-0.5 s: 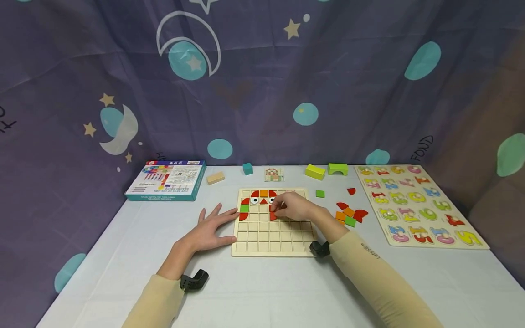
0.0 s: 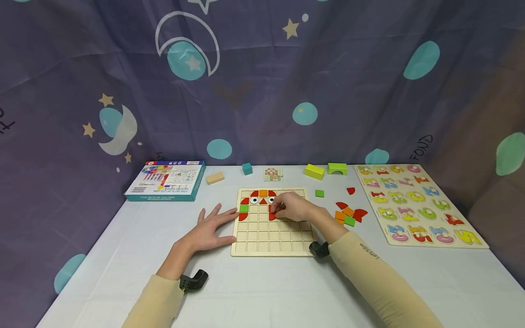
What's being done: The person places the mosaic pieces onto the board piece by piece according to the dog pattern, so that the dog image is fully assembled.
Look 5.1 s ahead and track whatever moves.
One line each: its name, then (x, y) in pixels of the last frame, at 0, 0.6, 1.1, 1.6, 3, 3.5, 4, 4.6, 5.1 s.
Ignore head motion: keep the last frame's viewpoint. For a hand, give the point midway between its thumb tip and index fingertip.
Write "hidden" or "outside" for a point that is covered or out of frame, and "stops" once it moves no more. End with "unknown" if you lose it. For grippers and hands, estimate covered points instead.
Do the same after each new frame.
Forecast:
red quarter-circle tile: (363, 213) (363, 213) hidden hidden (361, 212) (359, 211) (342, 199) (305, 198) (272, 203)
right hand: (281, 216) (293, 208) (323, 202) (346, 200) (367, 211) (365, 212) (348, 201) (312, 198) (279, 202)

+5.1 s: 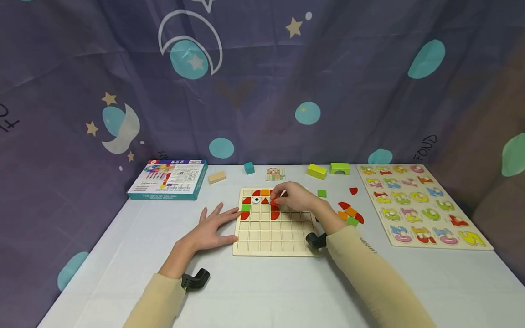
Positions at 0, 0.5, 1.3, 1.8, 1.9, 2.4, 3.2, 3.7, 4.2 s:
red quarter-circle tile: (274, 202) (257, 206) stops
right hand: (281, 202) (264, 205) (262, 208) (291, 195) (300, 193) (341, 183) (359, 192) (358, 194) (351, 192)

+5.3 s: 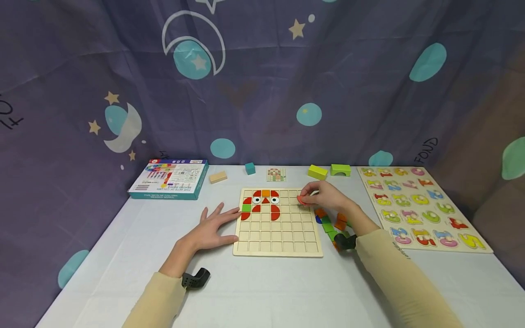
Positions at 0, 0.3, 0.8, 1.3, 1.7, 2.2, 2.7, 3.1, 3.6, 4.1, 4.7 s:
red quarter-circle tile: (301, 199) (288, 203) (269, 208) (257, 214) stops
right hand: (308, 200) (296, 203) (277, 208) (265, 215) (263, 216) (262, 217) (264, 216) (270, 210) (289, 202) (314, 204) (325, 214)

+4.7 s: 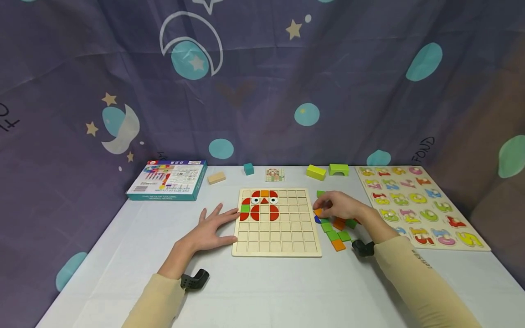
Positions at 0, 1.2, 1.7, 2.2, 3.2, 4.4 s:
orange square tile: (318, 212) (291, 211) (269, 212) (264, 216) stops
right hand: (324, 214) (297, 210) (275, 211) (270, 214) (296, 204) (343, 211)

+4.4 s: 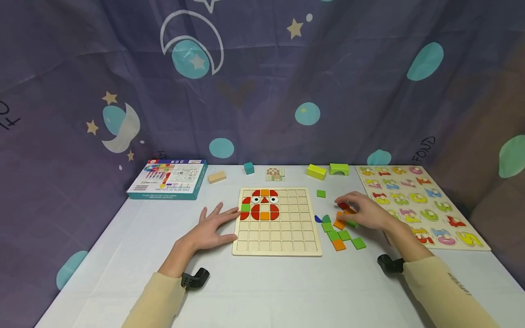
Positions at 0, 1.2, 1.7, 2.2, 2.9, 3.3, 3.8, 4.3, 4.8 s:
green square tile: (351, 222) (351, 221) (349, 220) (333, 216) (286, 217) (269, 220) (264, 224) stops
right hand: (344, 211) (356, 224) (355, 222) (339, 214) (291, 215) (274, 218) (269, 224) (275, 218) (301, 201)

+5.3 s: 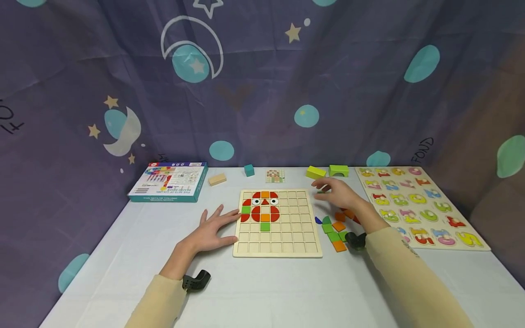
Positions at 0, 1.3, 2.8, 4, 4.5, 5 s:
green square tile: (321, 194) (317, 198) (265, 232) stops
right hand: (320, 192) (324, 196) (270, 231) (289, 226) (325, 226) (334, 230)

